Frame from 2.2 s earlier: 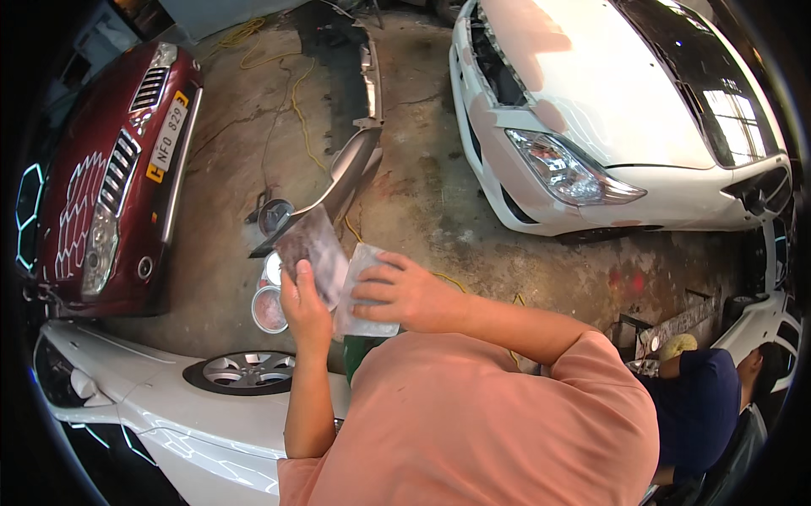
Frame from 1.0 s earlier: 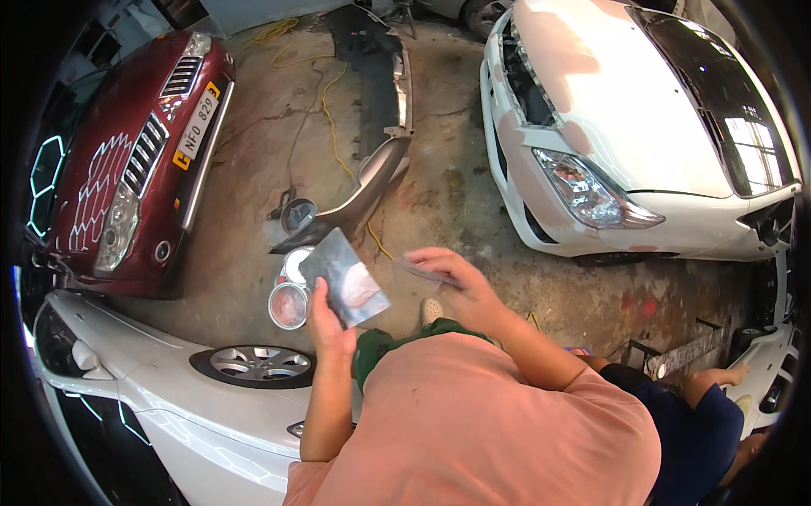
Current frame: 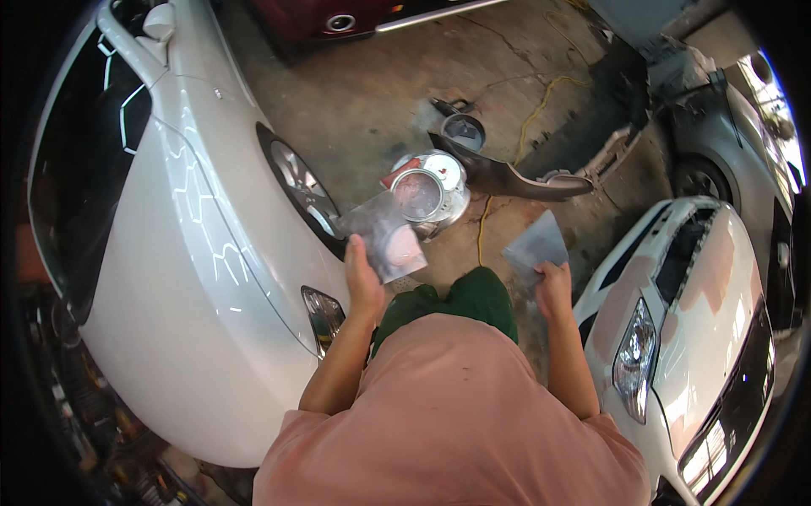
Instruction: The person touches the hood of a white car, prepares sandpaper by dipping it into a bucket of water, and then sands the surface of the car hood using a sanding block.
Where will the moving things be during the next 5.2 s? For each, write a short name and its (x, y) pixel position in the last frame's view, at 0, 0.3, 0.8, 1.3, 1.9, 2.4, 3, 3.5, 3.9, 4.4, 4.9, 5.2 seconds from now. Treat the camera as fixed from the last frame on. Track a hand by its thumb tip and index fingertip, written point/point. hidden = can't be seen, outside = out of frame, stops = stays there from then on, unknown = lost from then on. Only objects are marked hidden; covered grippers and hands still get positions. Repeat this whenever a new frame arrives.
dark metal mixing plate with pink filler: (383, 237) (368, 237) (447, 175) (440, 200) (402, 205) (373, 227) (344, 227) (418, 240) (448, 245) (470, 248) (584, 269) (624, 283)
light grey metal putty spreader: (537, 248) (516, 217) (528, 203) (532, 207) (438, 272) (426, 272) (486, 224) (474, 189) (463, 183) (493, 193) (606, 229) (645, 249)
left hand: (349, 239)/(363, 227) (340, 230)/(355, 221) (425, 165)/(428, 155) (421, 190)/(430, 176) (391, 214)/(391, 201) (359, 227)/(368, 208) (313, 228)/(326, 215) (396, 219)/(409, 214) (435, 226)/(438, 215) (461, 230)/(463, 221) (591, 259)/(579, 240) (635, 272)/(624, 262)
right hand: (537, 267)/(540, 243) (516, 234)/(515, 211) (515, 231)/(538, 186) (534, 232)/(522, 204) (454, 302)/(425, 292) (440, 295)/(410, 288) (492, 234)/(491, 216) (496, 193)/(480, 182) (491, 189)/(461, 184) (507, 350)/(510, 345) (517, 366)/(514, 364) (559, 351)/(559, 345)

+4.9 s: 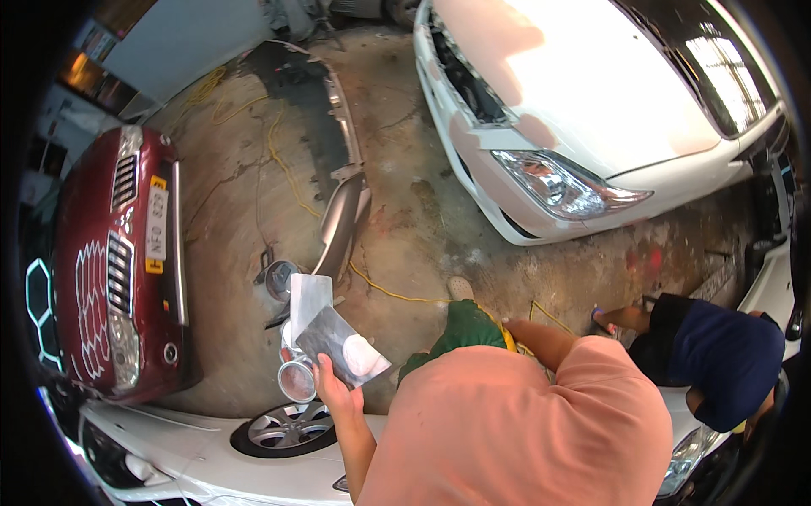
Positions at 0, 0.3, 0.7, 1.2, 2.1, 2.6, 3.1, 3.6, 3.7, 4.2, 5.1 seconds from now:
dark metal mixing plate with pink filler: (342, 347) (373, 300) (379, 318) (368, 344) (350, 300) (356, 303) (361, 322) (362, 324) (362, 324) (363, 315) (377, 404)
light grey metal putty spreader: (310, 304) (349, 243) (352, 262) (329, 308) (312, 281) (319, 285) (322, 301) (324, 303) (323, 303) (327, 293) (329, 377)
left hand: (320, 355)/(316, 337) (349, 301)/(350, 290) (353, 324)/(353, 309) (347, 356)/(348, 341) (329, 298)/(323, 303) (331, 315)/(331, 296) (336, 325)/(336, 321) (336, 324)/(338, 327) (337, 324)/(339, 325) (336, 315)/(340, 314) (361, 423)/(356, 407)
right hand: (501, 334)/(500, 332) (506, 285)/(502, 279) (488, 294)/(492, 295) (465, 287)/(475, 281) (460, 142)/(452, 128) (474, 165)/(463, 151) (517, 213)/(502, 200) (501, 190)/(485, 178) (483, 173)/(470, 162) (507, 208)/(494, 199) (525, 283)/(526, 280)

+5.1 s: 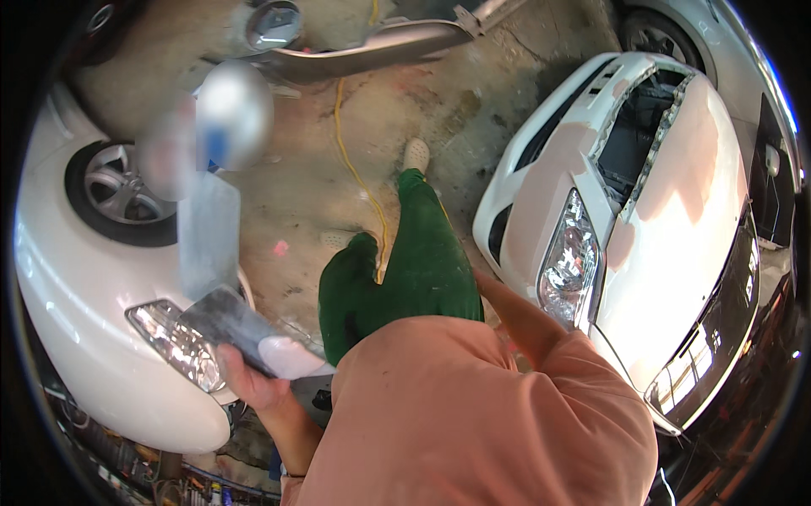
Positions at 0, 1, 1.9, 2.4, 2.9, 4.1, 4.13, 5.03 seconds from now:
dark metal mixing plate with pink filler: (251, 335) (166, 323) (85, 258) (135, 268) (137, 268) (142, 255) (142, 253) (82, 291)
light grey metal putty spreader: (209, 237) (110, 268) (148, 77) (241, 105) (246, 101) (247, 118) (254, 120) (114, 361)
left hand: (215, 353)/(217, 311) (143, 331)/(151, 299) (74, 270)/(81, 247) (117, 270)/(128, 257) (121, 269)/(131, 258) (122, 262)/(137, 247) (121, 261)/(137, 245) (65, 286)/(78, 253)
right hand: (454, 283)/(455, 278) (106, 251)/(113, 246) (147, 86)/(154, 58) (239, 121)/(233, 106) (238, 114)/(235, 100) (250, 117)/(247, 112) (253, 117)/(251, 110) (145, 372)/(93, 365)

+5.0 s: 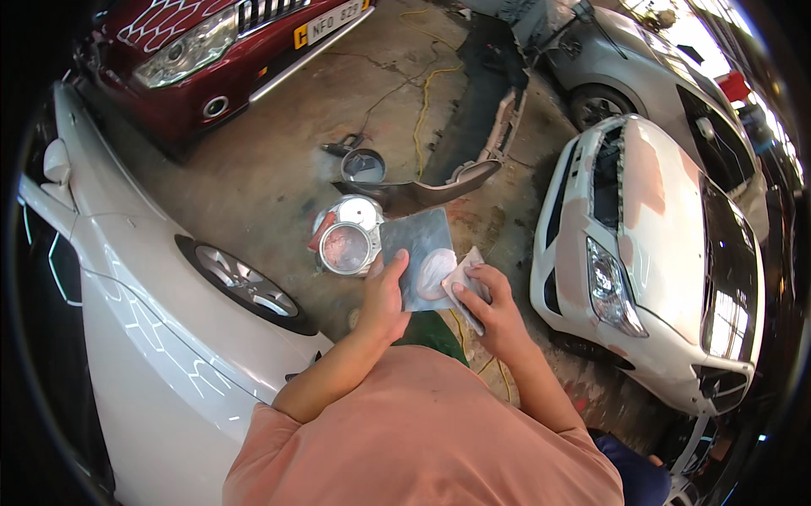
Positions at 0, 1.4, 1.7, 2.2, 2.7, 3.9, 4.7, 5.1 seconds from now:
dark metal mixing plate with pink filler: (419, 259) (501, 287) (504, 306) (514, 272) (499, 297) (565, 319) (602, 306) (587, 288)
light grey metal putty spreader: (469, 288) (543, 330) (561, 331) (531, 345) (536, 337) (602, 341) (593, 362) (589, 357)
left hand: (405, 251)/(410, 239) (498, 283)/(496, 257) (509, 295)/(507, 274) (513, 278)/(505, 248) (495, 293)/(497, 271) (564, 310)/(563, 296) (604, 310)/(599, 292) (588, 288)/(579, 279)
right hand: (467, 314)/(454, 290) (535, 356)/(530, 339) (542, 357)/(541, 339) (509, 377)/(517, 361) (524, 365)/(520, 352) (592, 352)/(599, 336) (576, 379)/(583, 372) (563, 369)/(589, 358)

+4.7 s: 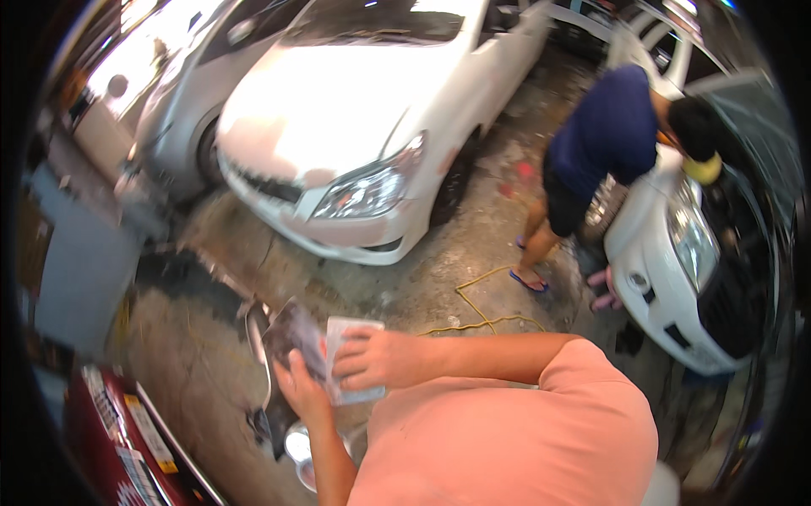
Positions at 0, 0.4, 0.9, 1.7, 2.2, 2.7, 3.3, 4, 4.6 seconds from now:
dark metal mixing plate with pink filler: (295, 339) (277, 362) (281, 390) (262, 365) (279, 396) (286, 397) (291, 408) (301, 413) (284, 399)
light grey metal putty spreader: (355, 359) (319, 409) (330, 377) (315, 393) (318, 392) (307, 398) (310, 417) (309, 389) (307, 408)
left hand: (291, 352)/(285, 338) (268, 377)/(274, 362) (261, 393)/(260, 375) (251, 378)/(253, 367) (268, 401)/(267, 384) (277, 406)/(281, 387) (281, 410)/(281, 396) (289, 411)/(296, 395) (272, 400)/(275, 387)
right hand: (374, 382)/(360, 383) (337, 431)/(306, 434) (337, 400)/(309, 401) (339, 423)/(312, 420) (345, 401)/(321, 406) (331, 414)/(309, 414) (328, 431)/(301, 432) (331, 404)/(311, 402) (327, 417)/(297, 419)

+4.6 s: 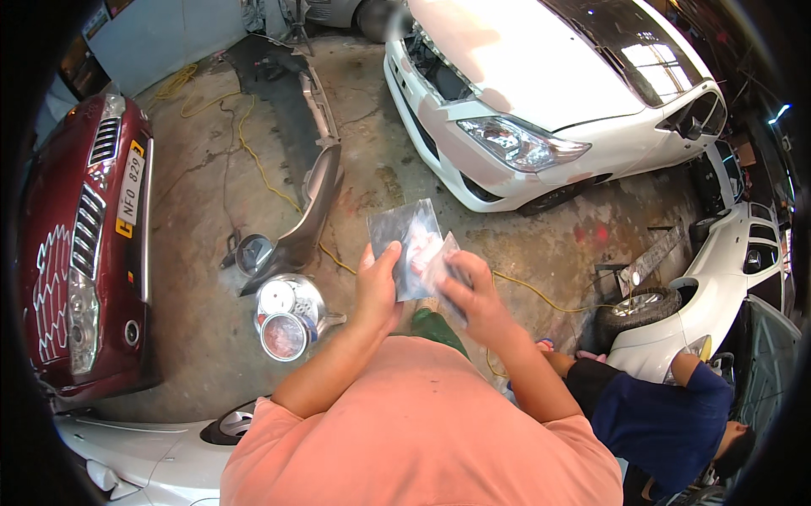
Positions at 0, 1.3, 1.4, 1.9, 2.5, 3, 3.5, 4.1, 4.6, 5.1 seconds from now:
dark metal mixing plate with pink filler: (407, 249) (401, 250) (406, 259) (407, 252) (404, 235) (394, 247) (420, 236) (405, 249) (404, 242) (394, 208)
light grey metal putty spreader: (447, 276) (447, 276) (468, 260) (467, 267) (449, 298) (461, 265) (447, 273) (467, 250) (461, 254) (441, 282)
left hand: (398, 242)/(402, 231) (392, 243)/(395, 232) (391, 249)/(395, 239) (400, 247)/(409, 235) (390, 232)/(394, 219) (385, 243)/(387, 224) (411, 244)/(410, 214) (390, 239)/(394, 228) (392, 235)/(400, 222) (386, 225)/(385, 216)
right hand: (450, 296)/(436, 280) (445, 298)/(434, 273) (464, 282)/(450, 254) (473, 292)/(459, 282) (451, 325)/(441, 310) (467, 290)/(448, 277) (449, 298)/(436, 286) (464, 272)/(450, 247) (466, 279)/(448, 267) (447, 307)/(433, 289)

